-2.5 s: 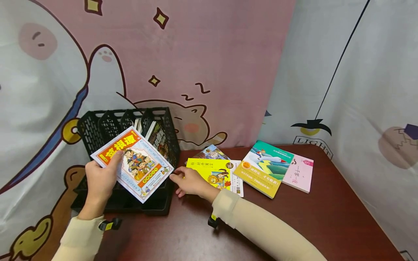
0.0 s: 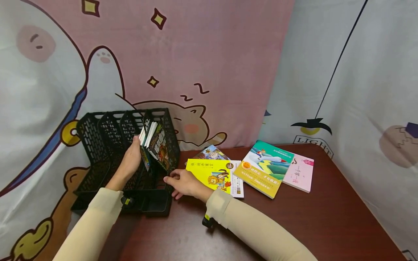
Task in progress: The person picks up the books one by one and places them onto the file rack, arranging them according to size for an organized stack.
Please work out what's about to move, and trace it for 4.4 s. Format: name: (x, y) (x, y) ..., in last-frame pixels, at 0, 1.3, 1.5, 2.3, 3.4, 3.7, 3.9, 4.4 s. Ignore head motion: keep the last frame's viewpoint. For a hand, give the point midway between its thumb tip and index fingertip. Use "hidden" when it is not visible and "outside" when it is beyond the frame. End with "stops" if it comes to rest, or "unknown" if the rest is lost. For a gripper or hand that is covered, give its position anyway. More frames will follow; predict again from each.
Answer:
teal and yellow book with goose picture: (264, 168) (264, 168) (264, 168) (264, 169) (265, 166) (266, 164) (259, 164) (235, 161)
left hand: (140, 134) (189, 149) (212, 161) (249, 189) (252, 180) (248, 177) (239, 172) (207, 161)
right hand: (168, 177) (222, 169) (240, 161) (273, 144) (283, 143) (284, 141) (282, 141) (259, 146)

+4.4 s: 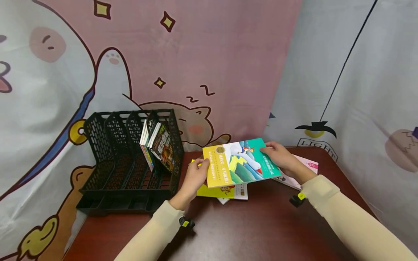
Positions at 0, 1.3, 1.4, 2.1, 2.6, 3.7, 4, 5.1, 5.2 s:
teal and yellow book with goose picture: (240, 162) (234, 179) (233, 182) (227, 166) (224, 155) (221, 168) (219, 172) (182, 171) (175, 171)
left hand: (211, 161) (214, 170) (218, 175) (214, 161) (211, 156) (196, 147) (200, 146) (168, 145) (161, 146)
right hand: (263, 147) (249, 154) (247, 156) (253, 145) (240, 156) (239, 163) (238, 166) (211, 189) (207, 190)

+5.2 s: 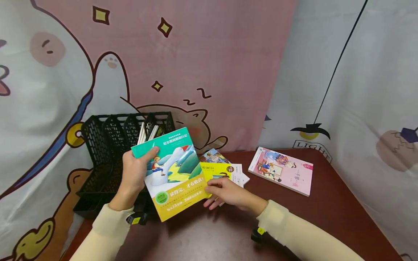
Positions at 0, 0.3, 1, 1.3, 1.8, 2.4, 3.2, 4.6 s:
teal and yellow book with goose picture: (172, 173) (150, 174) (105, 170) (89, 159) (94, 140) (113, 139) (123, 146) (122, 149)
left hand: (159, 148) (131, 152) (79, 149) (63, 144) (71, 132) (100, 130) (120, 141) (139, 139)
right hand: (204, 192) (187, 190) (168, 186) (168, 187) (169, 186) (169, 185) (168, 185) (180, 185)

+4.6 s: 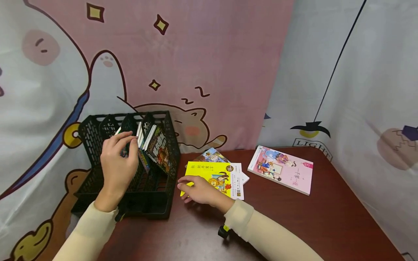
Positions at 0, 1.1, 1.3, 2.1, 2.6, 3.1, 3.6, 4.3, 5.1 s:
bright yellow book with lion picture: (214, 178) (214, 178) (214, 178) (218, 182) (219, 169) (220, 165) (216, 164) (215, 185) (213, 165)
left hand: (136, 139) (198, 169) (197, 173) (194, 177) (192, 164) (193, 159) (191, 156) (197, 162) (184, 150)
right hand: (179, 185) (236, 171) (244, 177) (246, 179) (246, 164) (246, 159) (244, 160) (237, 176) (234, 162)

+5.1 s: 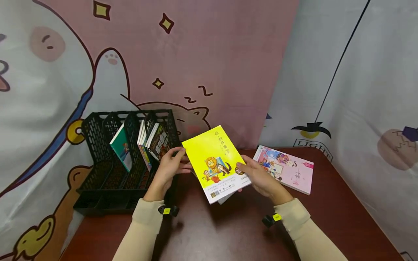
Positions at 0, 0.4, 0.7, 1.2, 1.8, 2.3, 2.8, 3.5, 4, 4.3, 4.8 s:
bright yellow book with lion picture: (216, 164) (211, 168) (209, 172) (206, 173) (200, 172) (167, 168) (131, 170) (89, 167) (74, 158) (83, 144) (99, 139)
left hand: (186, 148) (196, 151) (200, 155) (199, 154) (191, 152) (159, 149) (119, 153) (75, 155) (60, 149) (74, 138) (93, 130)
right hand: (236, 161) (229, 168) (227, 171) (224, 173) (224, 179) (212, 185) (190, 190) (168, 191) stops

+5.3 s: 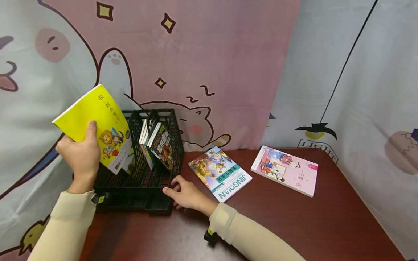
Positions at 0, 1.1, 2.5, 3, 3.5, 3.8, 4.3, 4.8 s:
bright yellow book with lion picture: (98, 129) (109, 134) (122, 142) (124, 142) (116, 145) stops
left hand: (92, 122) (106, 129) (123, 144) (129, 130) (192, 150) (210, 153) (212, 149) (210, 156)
right hand: (167, 189) (168, 189) (168, 189) (170, 190) (200, 185) (231, 181) (248, 187) (246, 183)

